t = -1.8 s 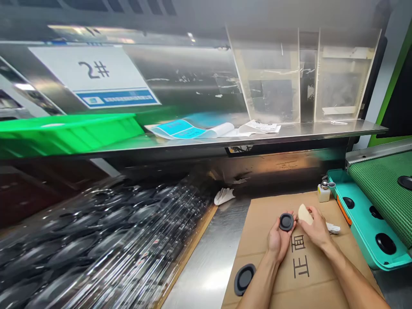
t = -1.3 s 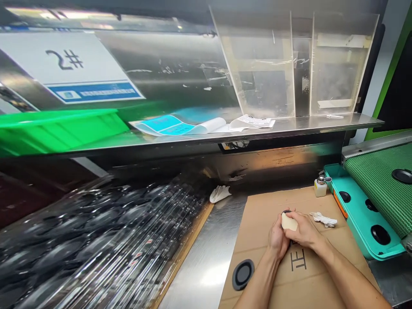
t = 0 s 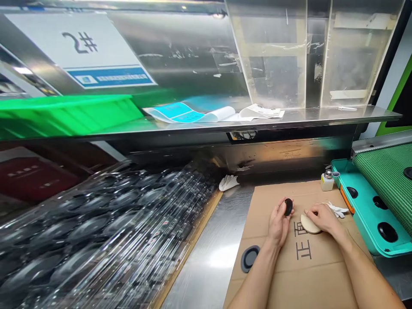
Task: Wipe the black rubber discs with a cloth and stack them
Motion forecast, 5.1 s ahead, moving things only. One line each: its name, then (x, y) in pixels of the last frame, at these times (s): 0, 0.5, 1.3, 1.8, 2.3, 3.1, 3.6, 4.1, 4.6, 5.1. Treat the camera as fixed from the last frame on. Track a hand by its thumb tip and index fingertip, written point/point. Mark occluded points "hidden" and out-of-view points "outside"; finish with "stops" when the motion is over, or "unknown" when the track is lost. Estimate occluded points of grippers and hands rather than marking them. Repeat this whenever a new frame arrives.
black rubber disc: (288, 207) (286, 208) (284, 208) (287, 205) (287, 208) (273, 202) stops
black rubber disc: (408, 173) (408, 173) (408, 173) (408, 173) (408, 173) (408, 173) (408, 173) (336, 183) (287, 206) (293, 207)
cream half-round sponge pad: (310, 224) (311, 219) (306, 215) (308, 228) (308, 228) (308, 228) (308, 228) (308, 228) (304, 204) (300, 200)
small white cloth: (337, 210) (337, 210) (337, 210) (322, 203) (323, 215) (323, 207) (326, 209) (329, 212) (332, 215) (332, 215)
left hand: (287, 205)/(285, 198) (288, 212)/(276, 199) (277, 204)/(287, 199) (282, 204)/(282, 198) (295, 214)/(275, 198) (272, 196)/(272, 199) (381, 171)/(375, 160) (339, 178)/(330, 178) (282, 201)/(289, 198) (290, 201)/(299, 201)
right hand: (306, 211)/(310, 220) (313, 228)/(306, 214) (308, 224)/(301, 211) (323, 206)/(321, 201) (321, 208)/(327, 205) (317, 207)/(317, 206) (315, 208)/(315, 204) (315, 208)/(316, 202) (302, 215)/(301, 203) (298, 215)/(295, 205)

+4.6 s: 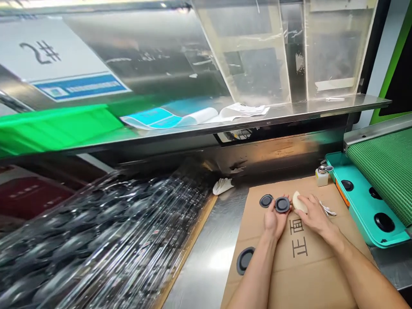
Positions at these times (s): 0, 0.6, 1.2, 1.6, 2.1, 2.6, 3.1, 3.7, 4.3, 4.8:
black rubber disc: (282, 205) (288, 205) (289, 209) (282, 204) (291, 202) (290, 212) (291, 209) (290, 209) (289, 209) (286, 208)
cream half-round sponge pad: (299, 202) (295, 197) (299, 198) (302, 208) (294, 209) (292, 204) (296, 200) (299, 200) (290, 214) (299, 205)
left hand: (277, 200)/(284, 197) (284, 199)/(294, 199) (283, 199)/(291, 200) (275, 197)/(282, 194) (287, 200)/(295, 196) (288, 202)/(294, 202) (286, 202)/(292, 201) (283, 203)/(289, 200) (284, 203)/(292, 201) (279, 203)/(286, 198)
right hand: (297, 213)/(296, 201) (293, 213)/(290, 203) (300, 206)/(298, 199) (302, 216)/(300, 201) (293, 208)/(291, 205) (295, 205)/(294, 201) (295, 204)/(296, 203) (298, 203)/(301, 202) (292, 210)/(294, 207) (296, 207)/(297, 204)

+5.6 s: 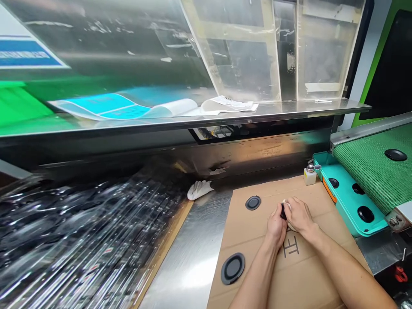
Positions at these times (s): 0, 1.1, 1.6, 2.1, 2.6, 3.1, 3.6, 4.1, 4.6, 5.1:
black rubber disc: (283, 211) (280, 210) (277, 209) (278, 209) (281, 204) (282, 210) (281, 207) (281, 203) (272, 207) (269, 204)
cream half-round sponge pad: hidden (309, 215) (309, 215) (309, 215) (309, 215) (309, 215) (309, 215) (309, 215) (309, 215) (286, 206)
small white cloth: (285, 203) (285, 206) (282, 209) (286, 203) (285, 203) (283, 202) (286, 199) (297, 202) (308, 205) (318, 208)
left hand: (280, 203)/(286, 202) (275, 203)/(281, 203) (271, 205)/(279, 199) (272, 205)/(278, 199) (277, 202)/(284, 197) (278, 203)/(285, 199) (275, 203)/(281, 198) (276, 203)/(281, 197) (265, 203)/(271, 198) (263, 200)/(269, 197)
right hand: (286, 205)/(284, 208) (287, 208)/(285, 208) (283, 211)/(282, 213) (287, 207)/(286, 210) (279, 213)/(277, 216) (283, 207)/(281, 210) (288, 202)/(286, 205) (279, 213)/(276, 217) (301, 201)/(300, 203) (288, 216)/(286, 208)

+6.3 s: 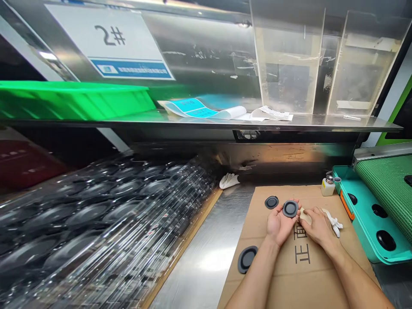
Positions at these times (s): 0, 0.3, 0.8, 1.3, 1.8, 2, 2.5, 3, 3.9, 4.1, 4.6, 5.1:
black rubber disc: (290, 209) (293, 206) (295, 217) (294, 222) (301, 230) (304, 232) (303, 233) (298, 226) (290, 213) (293, 211) (292, 216) (302, 221)
cream half-round sponge pad: (305, 215) (304, 218) (306, 222) (304, 227) (300, 223) (302, 224) (302, 223) (308, 224) (297, 223) (296, 224) (313, 213) (311, 213)
left hand: (285, 204)/(291, 199) (294, 208)/(284, 196) (286, 202)/(299, 205) (289, 209)/(303, 216) (296, 210)/(307, 225) (298, 211)/(307, 228) (300, 211)/(308, 229) (291, 208)/(304, 219) (282, 204)/(294, 202) (285, 204)/(296, 204) (287, 205)/(294, 205) (313, 225)/(300, 202)
right hand: (303, 219)/(304, 214) (302, 219)/(304, 214) (302, 218)/(304, 215) (310, 212)/(308, 213) (305, 220)/(306, 223) (305, 220)/(305, 224) (307, 223)/(307, 226) (309, 219)/(308, 224) (296, 221)/(293, 212) (293, 226)/(288, 218) (310, 212)/(309, 208) (311, 215)/(308, 209)

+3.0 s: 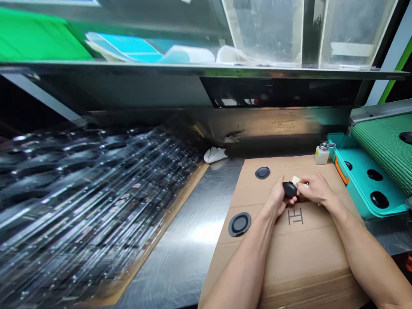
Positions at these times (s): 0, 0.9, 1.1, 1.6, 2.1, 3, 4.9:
black rubber disc: (290, 190) (280, 177) (283, 175) (283, 180) (291, 179) (288, 191) (241, 220)
cream half-round sponge pad: (296, 180) (287, 176) (284, 177) (304, 171) (304, 174) (303, 177) (301, 177)
left hand: (283, 175)/(297, 184) (272, 171)/(285, 168) (275, 171)/(287, 169) (277, 171)/(286, 171) (305, 186)/(289, 164) (296, 191)/(290, 180) (240, 230)/(250, 209)
right hand: (301, 184)/(301, 189) (287, 185)/(285, 178) (284, 190)/(279, 184) (303, 178)/(302, 174) (304, 181)/(301, 176) (302, 181)/(302, 177) (301, 183)/(301, 179)

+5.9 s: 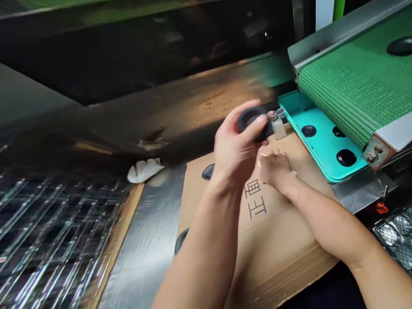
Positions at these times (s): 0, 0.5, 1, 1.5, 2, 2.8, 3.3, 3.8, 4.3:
black rubber disc: (281, 132) (229, 171) (238, 170) (235, 173) (228, 171) (247, 177) (249, 175) stops
cream half-round sponge pad: (241, 162) (232, 163) (232, 156) (227, 162) (262, 153) (250, 154) stops
small white cloth: hidden (283, 171) (283, 171) (283, 171) (283, 171) (241, 170) (250, 161) (272, 103) (278, 105)
right hand: (264, 166)/(262, 162) (232, 178)/(231, 168) (235, 174)/(233, 165) (240, 175)/(230, 163) (261, 162)/(263, 155) (240, 168)/(247, 173) (249, 160)/(251, 164) (274, 102)/(276, 104) (279, 105)/(281, 106)

